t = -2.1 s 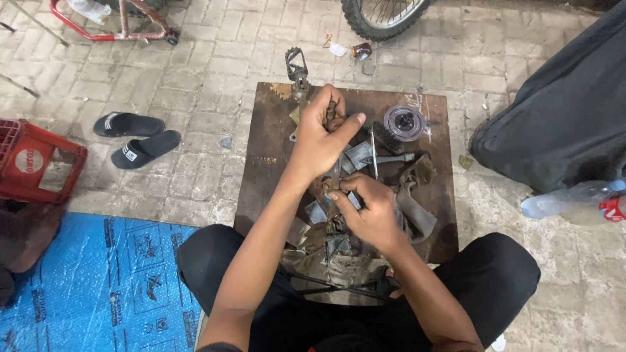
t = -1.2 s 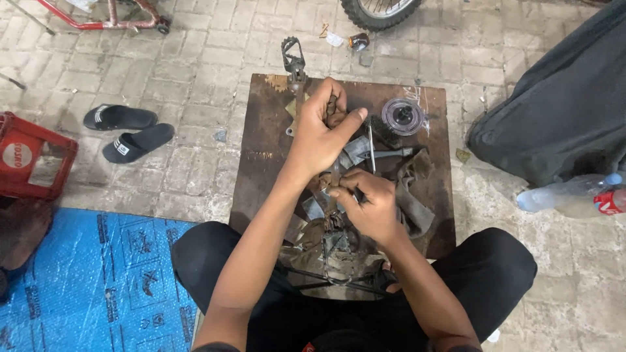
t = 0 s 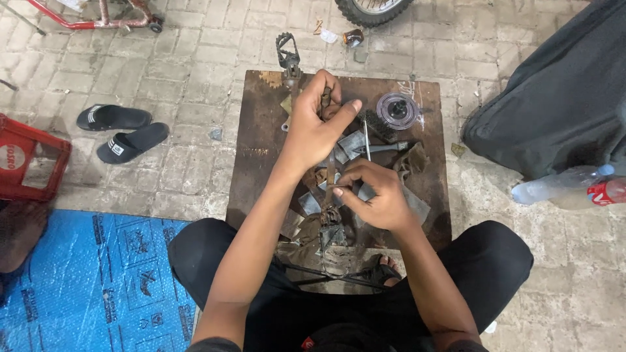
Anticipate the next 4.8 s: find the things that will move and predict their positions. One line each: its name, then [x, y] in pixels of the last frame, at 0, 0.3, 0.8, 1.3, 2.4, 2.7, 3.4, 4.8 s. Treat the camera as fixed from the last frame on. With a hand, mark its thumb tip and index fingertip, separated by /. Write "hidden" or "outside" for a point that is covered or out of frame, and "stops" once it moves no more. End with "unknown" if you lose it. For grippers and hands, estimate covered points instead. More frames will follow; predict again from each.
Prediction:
right hand: [336, 185]/[340, 184] [340, 187]/[343, 185] [345, 185]/[343, 190] [349, 193]/[342, 186] [341, 183]/[342, 180] [348, 179]/[348, 181] [334, 185]/[346, 183] [323, 180]/[331, 177]

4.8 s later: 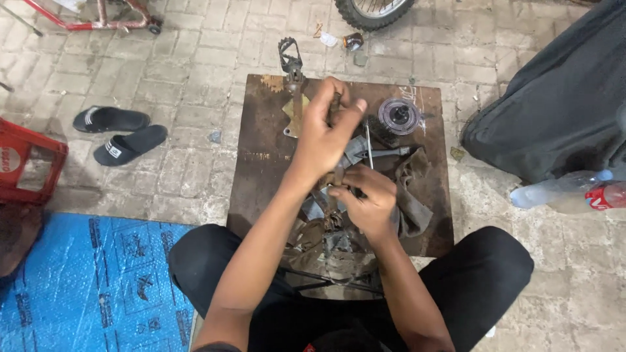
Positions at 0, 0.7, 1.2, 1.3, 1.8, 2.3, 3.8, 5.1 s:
dirty gray rag: [412, 193] [412, 193] [412, 193] [412, 193] [412, 193] [412, 193] [394, 206] [342, 193]
small dark scraping tool: [354, 192] [353, 202] [357, 199] [361, 191] [364, 182] [362, 176] [391, 191] [358, 207]
right hand: [325, 184]/[334, 181] [332, 192]/[337, 202] [333, 189]/[343, 201] [330, 183]/[345, 189] [336, 182]/[352, 176] [332, 182]/[353, 168] [372, 177]/[375, 180] [334, 189]/[341, 194]

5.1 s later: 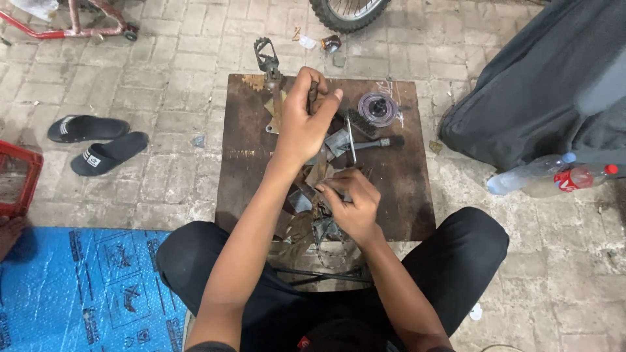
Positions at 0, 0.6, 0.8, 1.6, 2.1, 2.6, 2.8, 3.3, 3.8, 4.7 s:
dirty gray rag: [325, 178] [320, 178] [328, 176] [360, 195] [356, 199] [344, 195] [347, 197] [358, 168] stops
small dark scraping tool: [341, 195] [339, 195] [338, 184] [388, 172] [339, 174] [343, 187] [344, 179] [344, 197] [348, 194] [339, 190]
right hand: [318, 179]/[324, 183] [319, 176]/[328, 188] [316, 167]/[331, 175] [379, 163]/[381, 167] [319, 174]/[328, 162] [317, 184]/[326, 185] [319, 172]/[329, 174] [324, 198]/[328, 201] [328, 192]/[329, 185] [328, 188]/[336, 185]

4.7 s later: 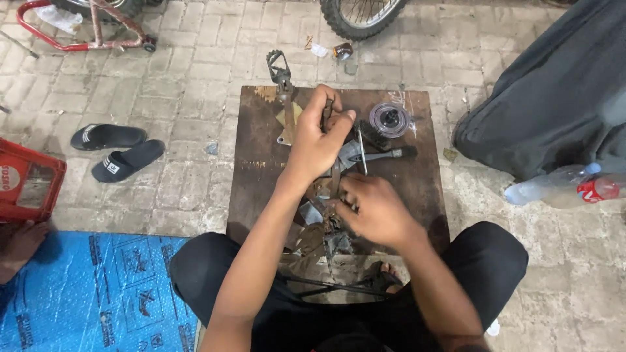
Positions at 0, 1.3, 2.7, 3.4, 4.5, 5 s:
dirty gray rag: [367, 187] [367, 187] [367, 187] [367, 187] [369, 210] [358, 208]
small dark scraping tool: [348, 204] [345, 201] [343, 202] [344, 200] [377, 190] hidden
right hand: [337, 202]/[345, 200] [327, 198]/[338, 203] [326, 198]/[337, 202] [327, 192]/[329, 191] [355, 192]/[358, 187] [364, 232]/[365, 224]

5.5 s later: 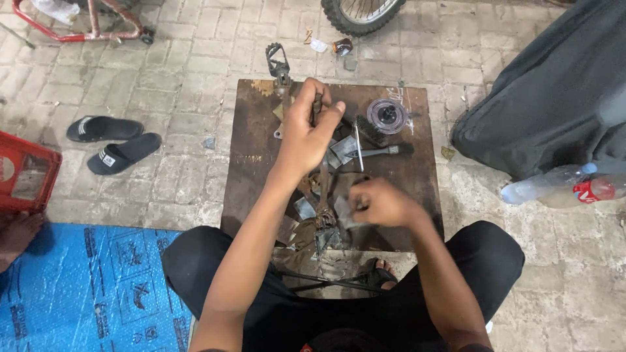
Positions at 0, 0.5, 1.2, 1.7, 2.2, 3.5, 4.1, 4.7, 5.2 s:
rusty motorcycle footpeg bar with kickstand: [323, 173] [324, 171] [326, 171] [327, 172] [326, 173] [329, 173] [332, 173] [339, 168] [339, 169]
dirty gray rag: [349, 202] [325, 188] [325, 187] [327, 196] [348, 196] [351, 172] stops
small dark scraping tool: hidden hidden hidden hidden hidden hidden [353, 190] [357, 193] [364, 182]
left hand: [337, 100]/[332, 104] [340, 100]/[335, 104] [341, 102]/[337, 107] [342, 101]/[337, 105] [342, 102]/[335, 103] [345, 97]/[340, 98] [349, 88]/[339, 102] [351, 92]/[342, 97] [350, 91]/[342, 94]
right hand: [357, 216]/[350, 207] [324, 190]/[335, 180] [325, 182]/[338, 177] [325, 193]/[340, 184] [354, 181]/[357, 179] [322, 195]/[338, 187] [330, 185]/[346, 183] [336, 192]/[353, 193] [337, 179]/[353, 188]

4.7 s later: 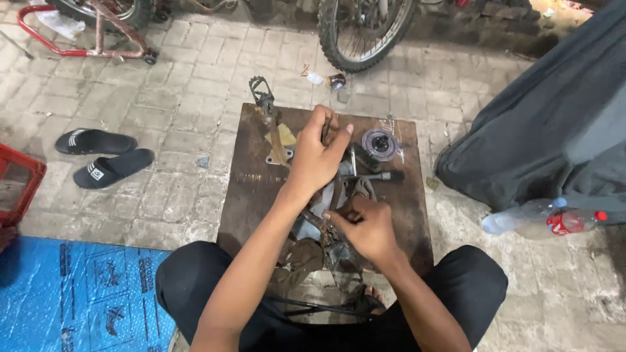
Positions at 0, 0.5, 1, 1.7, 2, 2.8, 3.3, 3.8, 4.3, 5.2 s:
small dark scraping tool: [348, 216] [355, 205] [354, 200] [347, 211] [346, 210] [350, 207] [345, 213] [346, 208] stops
right hand: [328, 214]/[344, 216] [330, 202]/[345, 210] [330, 195]/[341, 192] [331, 198]/[336, 205] [333, 191]/[336, 210] [330, 196]/[341, 202] [328, 202]/[338, 207] [330, 196]/[336, 192] [333, 197]/[332, 193] [326, 203]/[335, 207]

